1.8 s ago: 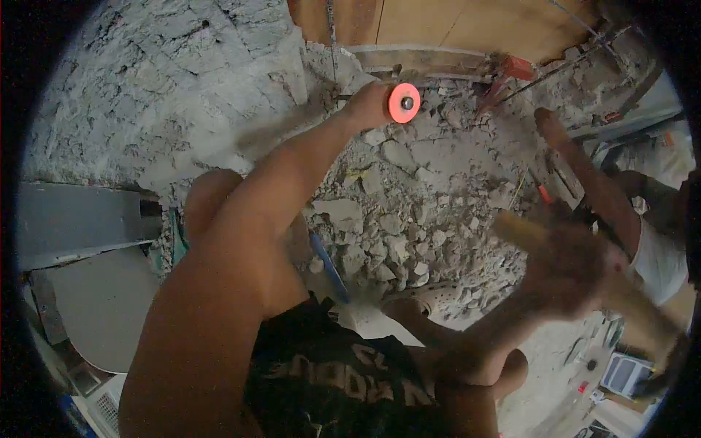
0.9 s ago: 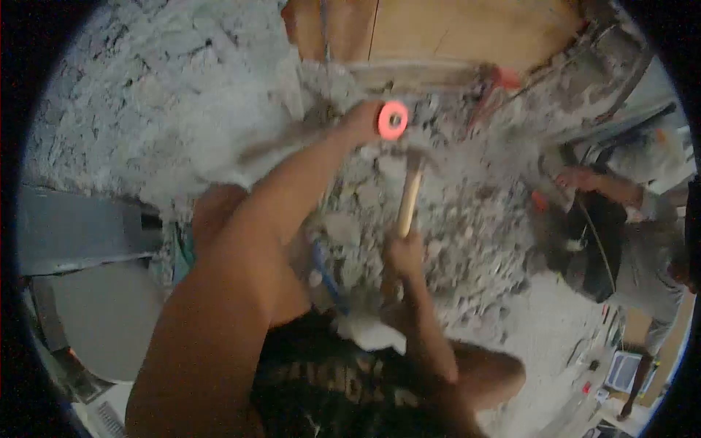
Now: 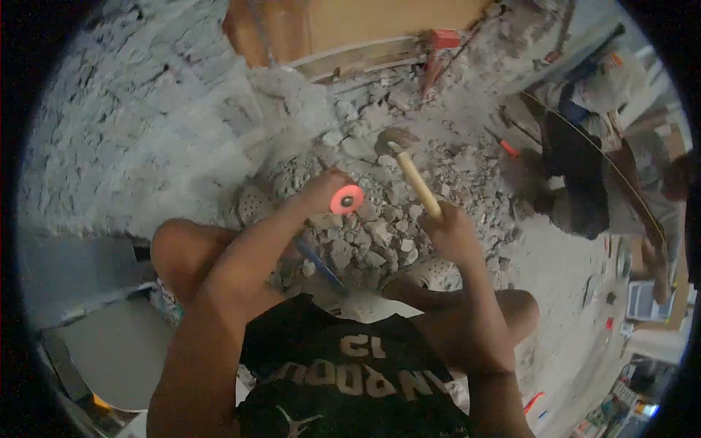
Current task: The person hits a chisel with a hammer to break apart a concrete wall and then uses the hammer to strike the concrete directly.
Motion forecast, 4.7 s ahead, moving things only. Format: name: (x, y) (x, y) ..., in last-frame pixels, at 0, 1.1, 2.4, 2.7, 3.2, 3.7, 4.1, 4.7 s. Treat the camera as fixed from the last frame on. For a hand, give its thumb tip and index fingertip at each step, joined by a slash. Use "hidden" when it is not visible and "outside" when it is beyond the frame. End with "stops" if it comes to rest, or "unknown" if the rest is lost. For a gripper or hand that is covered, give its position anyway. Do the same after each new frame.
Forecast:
chisel with orange hand guard: (345, 198) (328, 209) (334, 242) stops
claw hammer with wooden handle: (427, 199) (408, 234) (400, 249) stops
left hand: (347, 200)/(350, 191) (325, 221)/(334, 204) (327, 250)/(332, 236) (327, 250)/(332, 236) (326, 250)/(331, 236) (326, 248)/(329, 234) (330, 248)/(330, 235) (324, 249)/(326, 240)
right hand: (424, 218)/(436, 213) (424, 244)/(426, 242) (411, 251)/(413, 246) (411, 248)/(414, 248) (413, 249)/(415, 248) (412, 253)/(414, 248) stops

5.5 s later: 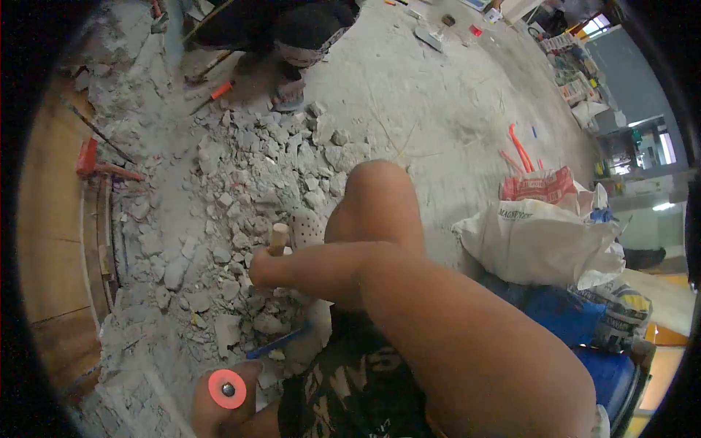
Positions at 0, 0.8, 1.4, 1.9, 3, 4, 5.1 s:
chisel with orange hand guard: (226, 389) (230, 396) (230, 392) (231, 392) hidden hidden (235, 401)
claw hammer with wooden handle: (274, 252) (265, 285) (266, 284) (268, 284) (266, 278) (278, 241) (241, 311)
left hand: (231, 361)/(225, 355) (237, 399)/(228, 389) stops
right hand: (276, 281)/(264, 274) (275, 279)/(270, 272) (273, 276)/(271, 271) (276, 277)/(273, 270) (275, 275)/(272, 269) (279, 274)/(271, 268) (251, 305)/(250, 296)

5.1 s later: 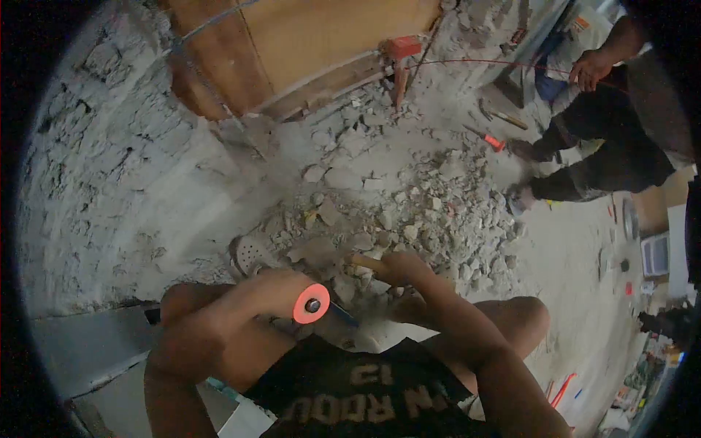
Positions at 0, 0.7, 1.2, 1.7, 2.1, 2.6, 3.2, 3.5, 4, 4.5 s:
chisel with orange hand guard: (310, 302) (303, 264) (301, 200) (287, 169) (254, 137) (252, 134) (250, 132) (241, 141) (248, 136) (247, 133)
claw hammer with wooden handle: (372, 265) (375, 269) (371, 266) (370, 202) (360, 117) (311, 118) (335, 121) (311, 182) (288, 164) (268, 174)
left hand: (306, 313)/(308, 299) (303, 268)/(308, 248) (307, 204)/(302, 184) (297, 173)/(288, 154) (268, 136)/(256, 123) (261, 135)/(255, 122) (251, 131)/(248, 122) (253, 131)/(251, 126) (258, 126)/(253, 118) (253, 130)/(248, 123)
right hand: (386, 273)/(390, 268) (384, 276)/(387, 267) (375, 276)/(388, 270) (360, 209)/(361, 212) (383, 141)/(315, 138) (283, 106)/(281, 144) (325, 66)/(294, 93) (306, 175)/(322, 192) (279, 176)/(292, 185) (262, 97)/(248, 122)

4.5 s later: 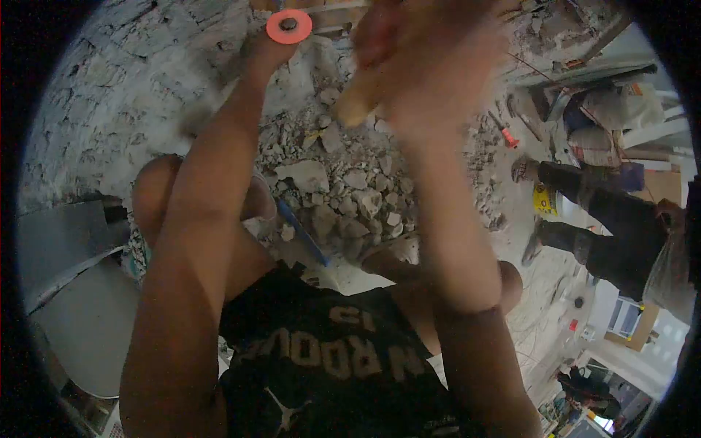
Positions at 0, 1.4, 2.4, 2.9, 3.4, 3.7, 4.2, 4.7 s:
chisel with orange hand guard: (288, 27) (280, 36) (284, 36) (287, 40) (282, 48) stops
claw hammer with wooden handle: (405, 46) (330, 86) (344, 53) (391, 33) (328, 91) (362, 65) (389, 93) (375, 103)
left hand: (296, 26)/(293, 18) (299, 37)/(296, 21) (298, 42)/(291, 28) (294, 49)/(291, 35) (300, 51)/(306, 38) (289, 48)/(291, 37) (290, 51)/(293, 43) (292, 63)/(290, 56)
right hand: outside (326, 73)/(336, 98) outside (401, 14)/(374, 46) (330, 86)/(334, 106) outside outside (375, 100)/(379, 117)

